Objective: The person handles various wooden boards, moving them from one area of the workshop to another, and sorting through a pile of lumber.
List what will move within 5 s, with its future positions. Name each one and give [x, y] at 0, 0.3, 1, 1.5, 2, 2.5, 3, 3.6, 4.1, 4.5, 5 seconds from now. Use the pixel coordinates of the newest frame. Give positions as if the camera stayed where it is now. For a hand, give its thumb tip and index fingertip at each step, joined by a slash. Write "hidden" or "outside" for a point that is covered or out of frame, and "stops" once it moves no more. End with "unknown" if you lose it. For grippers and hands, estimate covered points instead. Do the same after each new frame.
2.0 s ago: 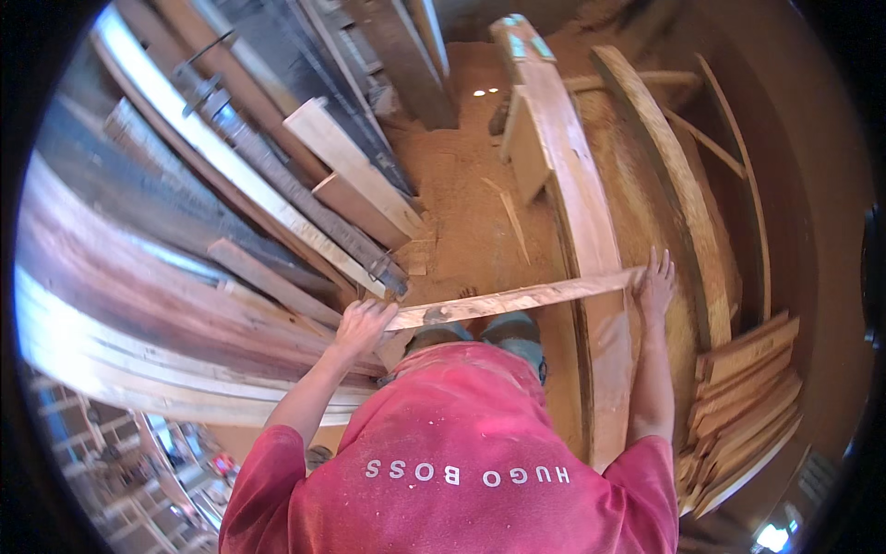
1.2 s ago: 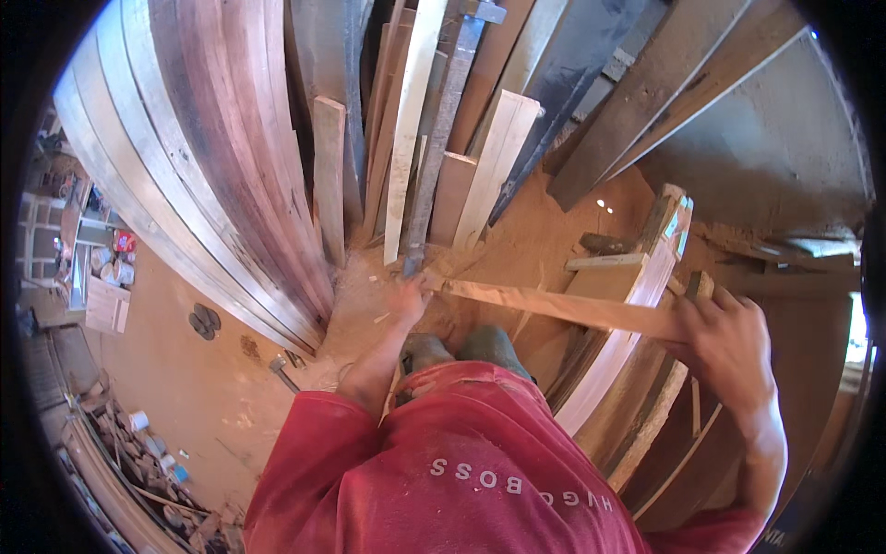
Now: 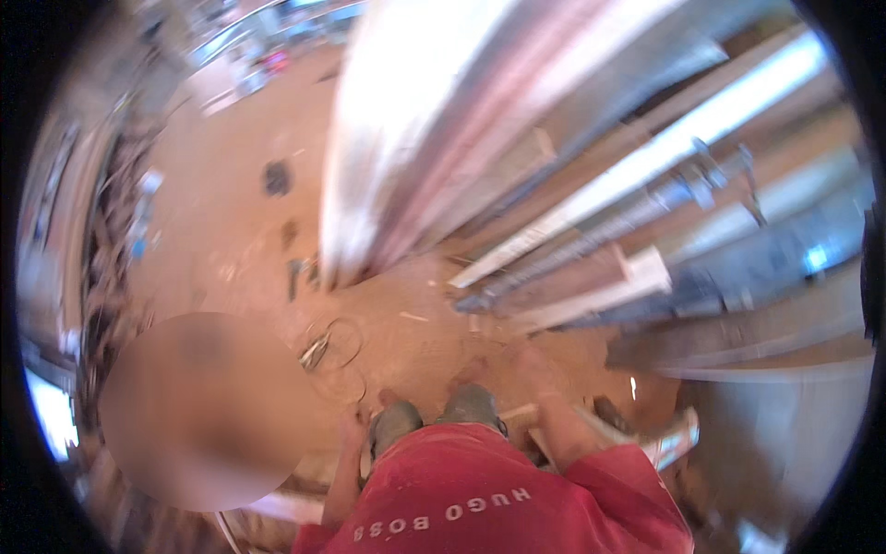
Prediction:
long metal bar clamp: [595, 235] [595, 235] [595, 235] [613, 225] [598, 217] [568, 351] [397, 400] [332, 401] [368, 425] [362, 468] [284, 481]
U-shaped metal pin: hidden hidden hidden hidden hidden hidden hidden [407, 459] outside outside outside
left hand: [371, 415]/[367, 414] [336, 424]/[333, 420] [336, 420]/[335, 422] [363, 425]/[360, 430] [393, 324]/[388, 319] [471, 317]/[462, 334] [451, 349]/[448, 356] [409, 411]/[397, 408] [374, 508]/[373, 497] [288, 520]/[307, 529] [198, 492]/[212, 505]
right hand: [511, 358]/[517, 356] [481, 401]/[487, 398] [702, 209]/[709, 208] [722, 145]/[738, 154] [710, 111]/[727, 122] [731, 400]/[731, 436] outside [196, 475]/[192, 468] [209, 376]/[210, 372] [230, 316]/[233, 313] [224, 304]/[227, 303]

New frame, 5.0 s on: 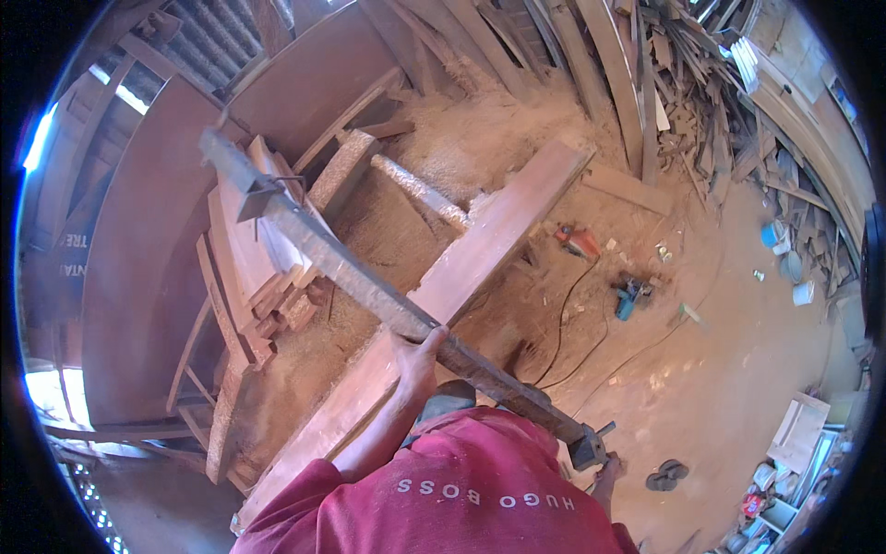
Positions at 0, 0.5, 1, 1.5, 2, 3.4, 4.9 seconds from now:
long metal bar clamp: [422, 330] [471, 269] [484, 237] [475, 228] [453, 200] [427, 193] [395, 176]
U-shaped metal pin: [281, 184] [369, 151] [372, 146] [365, 139] [336, 108] [340, 137] [340, 142]
left hand: [440, 330]/[414, 320] [485, 254]/[466, 256] [483, 212]/[466, 223] [476, 196]/[457, 208] [417, 167]/[408, 175] [444, 174]/[418, 187] [423, 165]/[402, 173]
right hand: [610, 453]/[607, 456] [662, 422]/[656, 424] [688, 342]/[681, 348] [688, 327]/[681, 337] [622, 267]/[616, 281] [610, 208]/[621, 211] [348, 129]/[347, 126]

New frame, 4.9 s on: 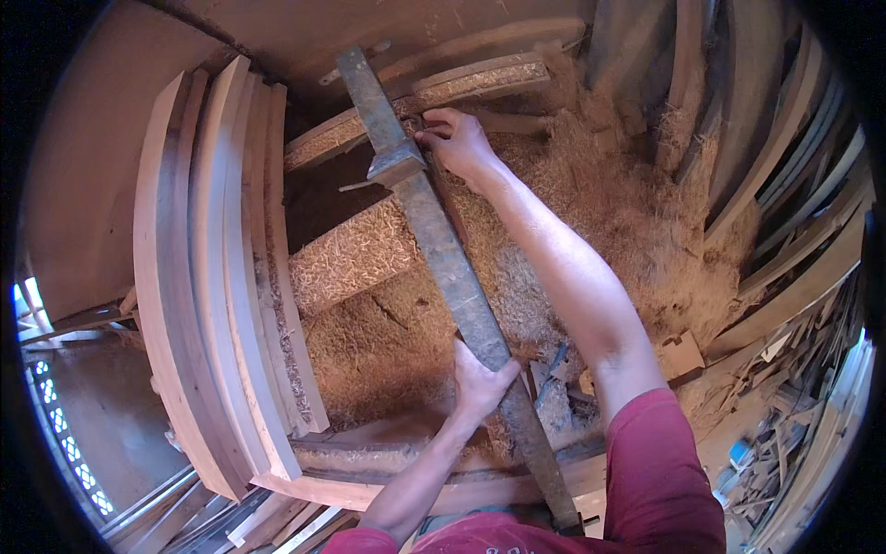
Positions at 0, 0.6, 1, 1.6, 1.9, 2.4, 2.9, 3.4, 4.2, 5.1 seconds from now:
long metal bar clamp: [464, 298] [470, 286] [453, 283] [470, 263] [458, 258] [471, 300] [507, 400] stops
U-shaped metal pin: [395, 155] [543, 66] [540, 312] [556, 328] [548, 328] [532, 331] [370, 522] [306, 480] [318, 472] [448, 494]
left hand: [515, 358]/[475, 327] [513, 347]/[460, 317] [445, 171]/[379, 144] [380, 123]/[388, 94] [359, 59]/[349, 38] [436, 345]/[426, 320] [364, 509]/[386, 493] [289, 483]/[285, 474] [308, 466]/[306, 458] [333, 517]/[333, 500]
right hand: [423, 134]/[426, 116] [547, 44]/[542, 56] [520, 320]/[540, 311] [498, 363]/[537, 347] [489, 366]/[527, 351] [477, 368]/[506, 366] outside [426, 522]/[424, 515] [386, 522]/[389, 515] [459, 508]/[462, 493]

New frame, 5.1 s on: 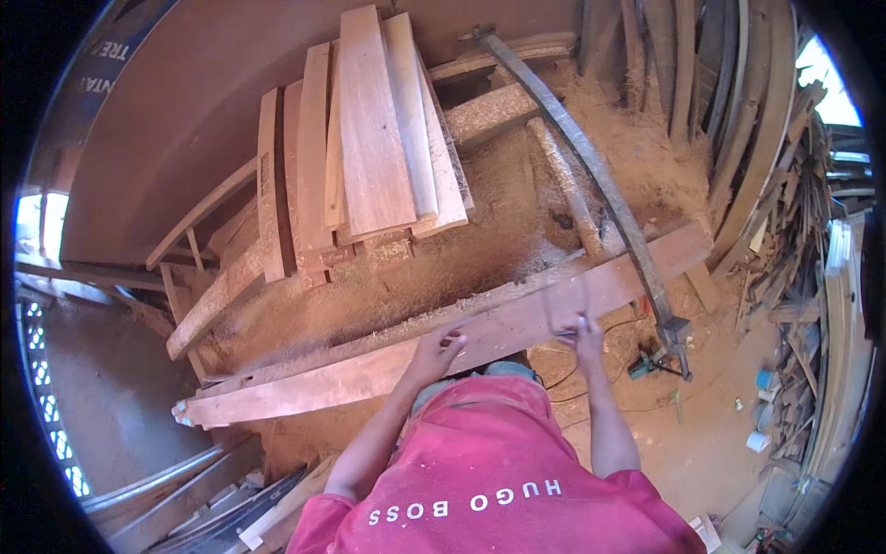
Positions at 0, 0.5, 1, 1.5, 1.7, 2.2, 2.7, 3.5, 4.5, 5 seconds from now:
U-shaped metal pin: [566, 305] [597, 294] stops
wide pinkish board: [374, 122] [374, 122] [374, 122] [381, 115] [380, 117] [359, 126] [346, 190] [324, 194] [191, 241] [217, 220]
left hand: [464, 340]/[461, 325] [447, 351]/[439, 343] [414, 360]/[411, 353] [334, 363]/[342, 359] [319, 360]/[328, 358] [323, 298]/[337, 305] [370, 276]/[383, 274] [386, 289]/[388, 281] [240, 279]/[251, 283] [239, 281]/[237, 284]
right hand: [579, 318]/[575, 311] [605, 311]/[619, 305] [545, 259]/[548, 254] [428, 198]/[437, 201] [429, 196]/[438, 198] [413, 222]/[426, 220] [420, 348]/[431, 336] [396, 312]/[418, 292] [254, 301]/[274, 298] [445, 227]/[460, 234]

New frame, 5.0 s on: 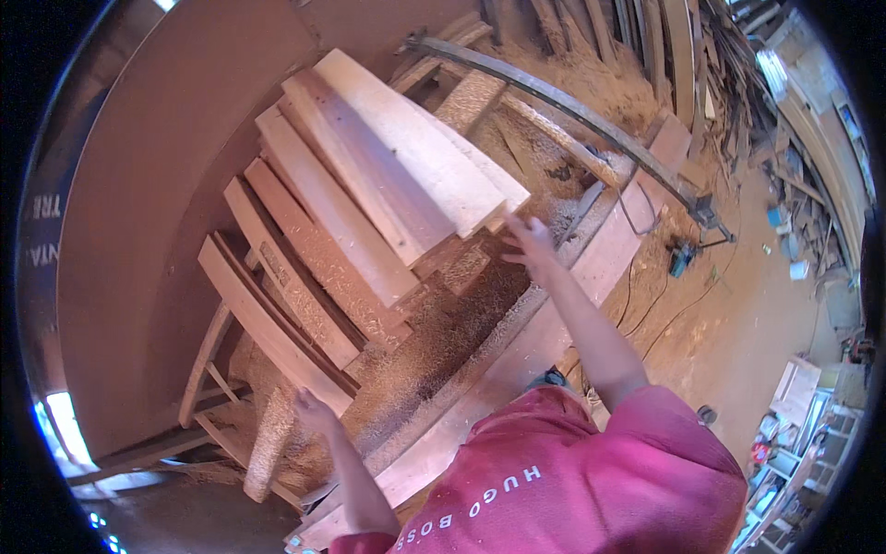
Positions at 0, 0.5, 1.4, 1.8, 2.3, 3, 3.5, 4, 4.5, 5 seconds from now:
pale cream board: [415, 138] [418, 114] [366, 97] [360, 148] [383, 157] [474, 132] [484, 115] stops
pale cream board: [478, 159] [470, 113] [395, 102] [462, 112] [469, 133] [549, 168] [483, 131] stops
small stack of pale yellowish boards: hidden [542, 146] [542, 146] [542, 146] [542, 146] [542, 146] [542, 146] [452, 139] [422, 146] [442, 130]
left hand: [302, 391]/[299, 395] [443, 380]/[429, 371] [337, 179]/[353, 167] [348, 192]/[373, 177] [381, 217]/[383, 217] [498, 143]/[501, 148] [549, 283]/[536, 270] [480, 382]/[469, 377] [487, 378]/[473, 374] [483, 390]/[473, 388]
right hand: [507, 216]/[513, 220] [445, 168]/[495, 152] [411, 146]/[454, 124] [518, 133]/[521, 145] [547, 186]/[533, 199] [579, 185]/[561, 184] [542, 244]/[533, 247] [457, 196]/[491, 207] [479, 185]/[493, 195] [526, 146]/[525, 162]

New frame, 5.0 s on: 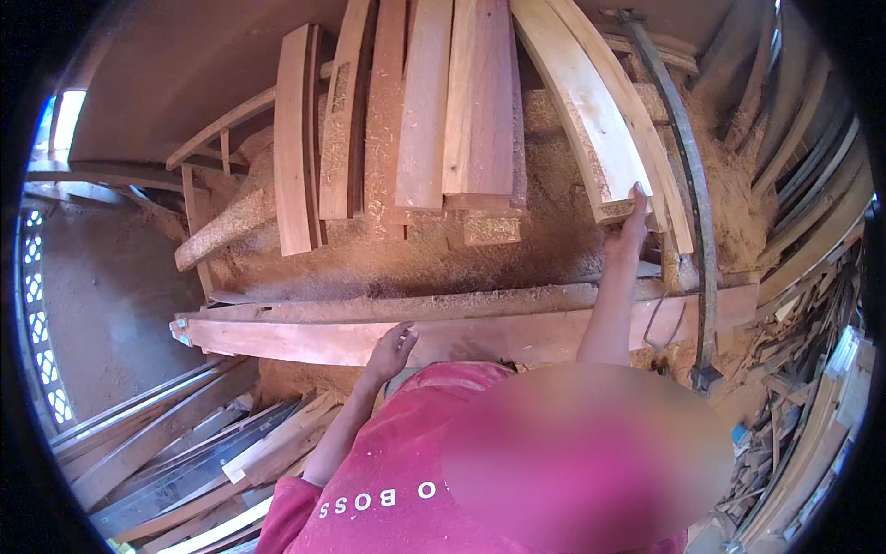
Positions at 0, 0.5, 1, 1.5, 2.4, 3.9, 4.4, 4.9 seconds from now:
small stack of pale yellowish boards: [584, 104] [591, 129] [586, 109] stops
two-tone reddish board with knots: [478, 94] [478, 94] [481, 84] [505, 87] [480, 290] [353, 344] [371, 316] [354, 320]
left hand: [416, 335]/[411, 324] [430, 273]/[432, 271] [424, 342]/[419, 324] [411, 324]/[410, 309] [434, 288]/[501, 275] [336, 345]/[335, 351] [337, 395]/[351, 394] [390, 459]/[391, 459]
right hand: [637, 186]/[624, 196] [622, 202]/[616, 214] [450, 176]/[503, 137] [491, 223]/[536, 174] [557, 454]/[590, 457] [497, 345]/[508, 343] [504, 347]/[500, 325] [488, 343]/[482, 319]

